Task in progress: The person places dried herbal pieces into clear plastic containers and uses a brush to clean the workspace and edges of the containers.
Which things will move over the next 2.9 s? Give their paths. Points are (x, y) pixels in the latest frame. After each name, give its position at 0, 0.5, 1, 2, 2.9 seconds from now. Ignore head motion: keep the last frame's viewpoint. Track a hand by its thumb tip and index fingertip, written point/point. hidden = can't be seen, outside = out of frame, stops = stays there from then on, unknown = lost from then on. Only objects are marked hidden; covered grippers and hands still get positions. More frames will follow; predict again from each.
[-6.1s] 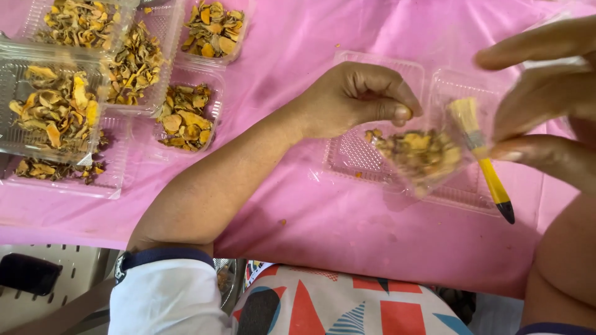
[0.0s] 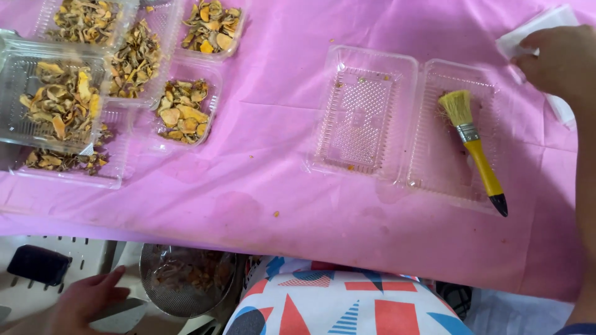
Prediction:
yellow-handled paintbrush: (472, 146) (472, 146) (472, 146) (537, 78) (552, 53)
empty clear clamshell container: (413, 128) (413, 128) (413, 128) (417, 127) (335, 143)
empty clear plastic bag: (538, 42) (542, 48) (495, 57) stops
left hand: (124, 266)/(121, 276) outside/(197, 288) (276, 161)/(291, 149) (388, 187)/(441, 179) (316, 217)/(334, 192)
right hand: (511, 53)/(522, 48) (530, 60)/(524, 62) (557, 44)/(554, 45) (544, 86)/(527, 61) (544, 32)/(550, 44)

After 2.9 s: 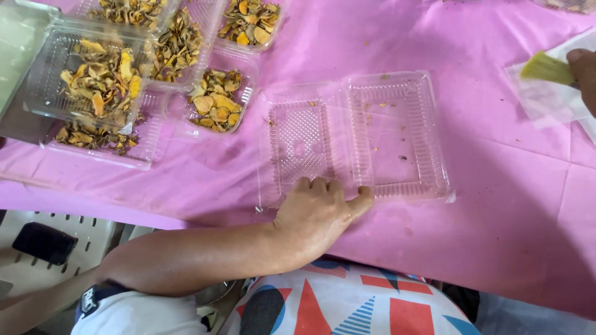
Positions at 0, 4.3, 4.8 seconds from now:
yellow-handled paintbrush: (570, 74) hidden (459, 216)
empty clear clamshell container: (352, 144) outside (137, 26)
left hand: (339, 214)/(360, 190) outside (76, 24)/(81, 40)

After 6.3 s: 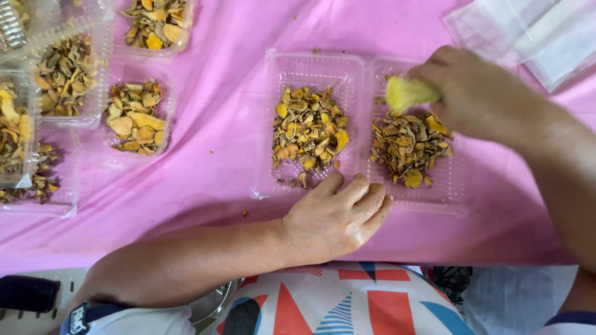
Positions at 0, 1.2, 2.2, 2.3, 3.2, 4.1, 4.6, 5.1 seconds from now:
yellow-handled paintbrush: (428, 91) (457, 148) (409, 160) (415, 144) (449, 136) (505, 80) (526, 100) (534, 70)
left hand: (373, 207)/(388, 198) (364, 201)/(368, 207) (367, 202)/(370, 207) (366, 200)/(372, 207) (368, 200)/(376, 201) (376, 204)/(389, 197) (386, 161)/(387, 168) (384, 155)/(395, 164)
right hand: (435, 108)/(409, 82) (472, 150)/(434, 117) (416, 157)/(385, 135) (432, 151)/(395, 124) (461, 142)/(421, 123) (463, 90)/(483, 98) (509, 72)/(478, 60) (556, 71)/(501, 58)

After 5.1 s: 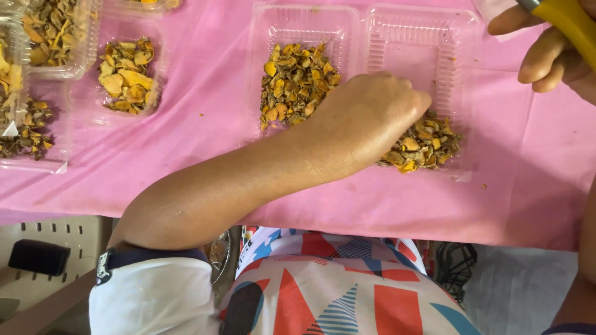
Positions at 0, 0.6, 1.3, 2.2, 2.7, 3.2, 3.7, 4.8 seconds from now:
yellow-handled paintbrush: (563, 17) (516, 15) outside outside (476, 16) (486, 10) (517, 48) hidden
long yellow dried herb slice: hidden (393, 124) (414, 55) (402, 47) (395, 42) stops
left hand: (383, 115)/(396, 125) (377, 106)/(404, 88) (392, 55)/(409, 2) (387, 35)/(395, 40) (363, 128)/(375, 132) (396, 120)/(396, 109) (408, 34)/(395, 41) (378, 114)/(391, 127)
right hand: (590, 14)/(525, 7) (576, 10)/(507, 4) outside outside/(530, 14) (527, 9)/(507, 32) (528, 8)/(513, 28) (498, 30)/(485, 32) (557, 17)/(513, 58)

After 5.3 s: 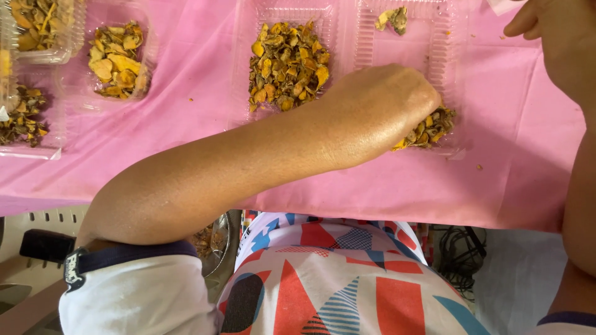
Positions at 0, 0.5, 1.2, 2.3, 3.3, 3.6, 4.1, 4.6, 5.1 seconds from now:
yellow-handled paintbrush: hidden hidden outside (467, 224) (509, 40) (552, 23) (571, 8) (493, 64) outside
small yellow dried herb piece: hidden (417, 32) outside outside outside outside outside hidden hidden
orange oval dried herb slice: hidden hidden hidden hidden hidden hidden (412, 81) (407, 57) (402, 33)
left hand: (386, 117)/(396, 125) (410, 27)/(415, 36) outside/(402, 7) (367, 67)/(337, 88) (380, 127)/(386, 129) (357, 102)/(376, 105) (374, 89)/(381, 88) (383, 47)/(418, 15) (393, 13)/outside
right hand: outside/(517, 30) outside/(575, 5) outside (530, 227)/(505, 164) (488, 24)/(487, 18) (516, 14)/(509, 12) (570, 6)/outside (479, 59)/(462, 42) outside

